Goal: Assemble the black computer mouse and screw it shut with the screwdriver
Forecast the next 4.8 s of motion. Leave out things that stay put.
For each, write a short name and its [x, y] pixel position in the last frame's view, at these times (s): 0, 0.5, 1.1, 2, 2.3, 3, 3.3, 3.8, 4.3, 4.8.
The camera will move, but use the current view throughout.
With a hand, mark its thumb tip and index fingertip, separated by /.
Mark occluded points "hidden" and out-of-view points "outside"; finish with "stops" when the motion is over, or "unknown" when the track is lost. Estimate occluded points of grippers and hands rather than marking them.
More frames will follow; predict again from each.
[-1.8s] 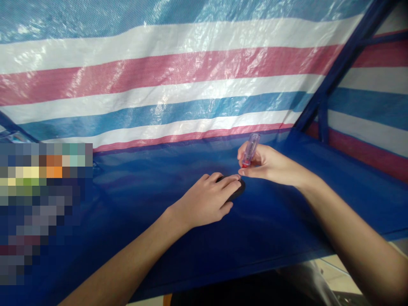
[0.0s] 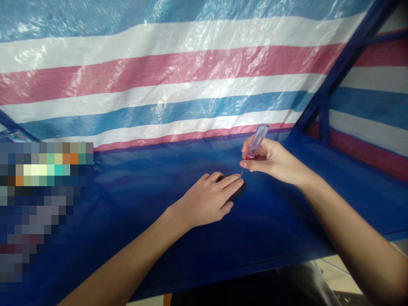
clear-handled screwdriver: [254, 146] [254, 146] [255, 145] [253, 144] [252, 147] [248, 167] [248, 170] [245, 175] stops
right hand: [240, 166]/[245, 153] [240, 165]/[245, 153] [240, 164]/[246, 151] [240, 156]/[246, 151] [239, 156]/[240, 154] [249, 166]/[244, 169] [251, 167]/[246, 169] [247, 168]/[244, 172] [249, 167]/[239, 167] [248, 167]/[235, 164]

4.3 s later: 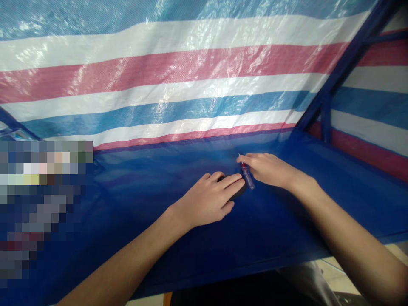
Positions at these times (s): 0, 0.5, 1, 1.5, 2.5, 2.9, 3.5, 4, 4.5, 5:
left hand: [233, 202]/[246, 184] [233, 202]/[246, 184] [233, 202]/[246, 184] [233, 202]/[246, 184] [233, 202]/[245, 184] [232, 201]/[245, 184] [237, 203]/[239, 186] [237, 200]/[239, 174] [230, 199]/[236, 172] [228, 197]/[233, 173]
right hand: [250, 166]/[240, 167] [249, 167]/[236, 163] [249, 166]/[236, 164] [248, 166]/[237, 165] [248, 164]/[238, 163] [248, 165]/[238, 163] [241, 171]/[229, 174] [236, 200]/[218, 167] [238, 192]/[222, 165] [238, 194]/[223, 172]

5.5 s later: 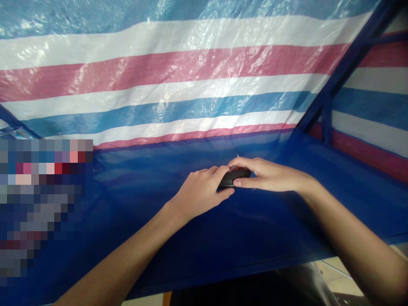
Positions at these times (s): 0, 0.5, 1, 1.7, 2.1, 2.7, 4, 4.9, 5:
black mouse base: [233, 178] [228, 182] [225, 187] [228, 186] [228, 186] [229, 186] [229, 184] [222, 188] [223, 188]
black mouse top shell: [235, 175] [230, 171] [226, 179] [228, 178] [228, 178] [229, 178] [229, 177] [206, 162] [206, 163]
left hand: [231, 189]/[230, 175] [228, 174]/[224, 164] [224, 169]/[223, 172] [227, 194]/[228, 170] [228, 192]/[227, 166] [228, 194]/[228, 168] [234, 190]/[228, 169] [209, 167]/[202, 155] [209, 167]/[202, 156]
right hand: [237, 183]/[228, 174] [237, 187]/[223, 161] [232, 191]/[221, 170] [231, 191]/[225, 175] [230, 194]/[219, 169] [230, 190]/[216, 170] [231, 187]/[219, 169] [231, 178]/[223, 174] [229, 182]/[222, 178]

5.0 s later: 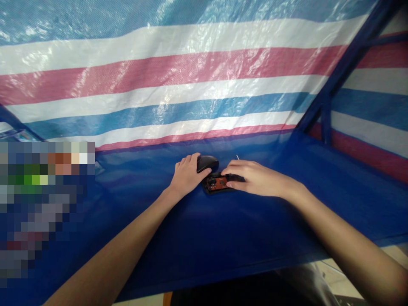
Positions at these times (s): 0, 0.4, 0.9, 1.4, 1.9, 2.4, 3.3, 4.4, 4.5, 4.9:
black mouse top shell: [206, 164] [207, 165] [212, 168] [220, 169] stops
orange and green circuit board: [219, 183] [220, 184] [221, 186] [224, 181] [223, 182] [227, 171] [225, 157] [228, 155] [229, 156] [233, 168]
left hand: [209, 168]/[201, 157] [207, 172]/[203, 157] [207, 174]/[211, 158] [225, 184]/[225, 181] [221, 187]/[220, 184] [222, 174]/[221, 170] [225, 171]/[224, 160] [218, 161]/[224, 167] [220, 162]/[225, 164] [225, 169]/[227, 165]
right hand: [229, 183]/[221, 179] [230, 186]/[224, 185] [230, 187]/[225, 186] [230, 187]/[226, 186] [231, 185]/[227, 185] [230, 181]/[223, 170] [228, 165]/[234, 180] [225, 171]/[226, 181] [226, 174]/[223, 180] [223, 180]/[235, 191]

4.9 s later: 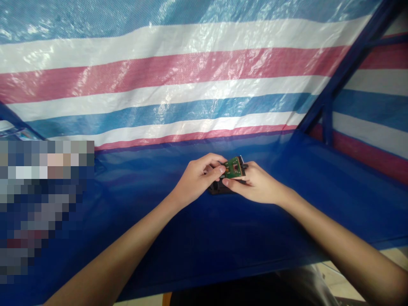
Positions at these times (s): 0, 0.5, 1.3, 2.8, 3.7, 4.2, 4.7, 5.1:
orange and green circuit board: [234, 168] [237, 159] [226, 155] [231, 154] [231, 158] [231, 161] [221, 161] [223, 160]
left hand: [225, 169]/[228, 165] [226, 167]/[233, 180] [215, 156]/[217, 168] [225, 168]/[227, 166] [225, 168]/[228, 166] [229, 172]/[230, 169] [216, 163]/[219, 161] [217, 163]/[219, 163]
right hand: [224, 181]/[236, 192] [225, 174]/[235, 191] [224, 178]/[226, 184] [226, 166]/[232, 162] [226, 175]/[229, 182] [225, 179]/[226, 187] [224, 176]/[223, 183] [225, 169]/[224, 176]

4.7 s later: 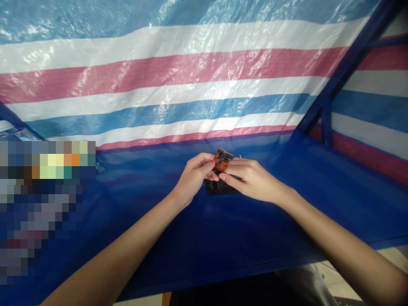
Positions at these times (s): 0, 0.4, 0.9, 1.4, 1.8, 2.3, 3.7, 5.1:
left hand: [216, 164]/[219, 162] [217, 163]/[219, 163] [224, 166]/[224, 169] [224, 167]/[221, 173] [223, 168]/[221, 171] [225, 174]/[222, 158] [225, 174]/[223, 158] [224, 172]/[222, 166]
right hand: [224, 177]/[223, 183] [224, 169]/[224, 176] [228, 167]/[232, 177] [226, 171]/[226, 179] [225, 174]/[225, 181] [226, 169]/[234, 179] [225, 173]/[238, 177] [225, 172]/[239, 177]

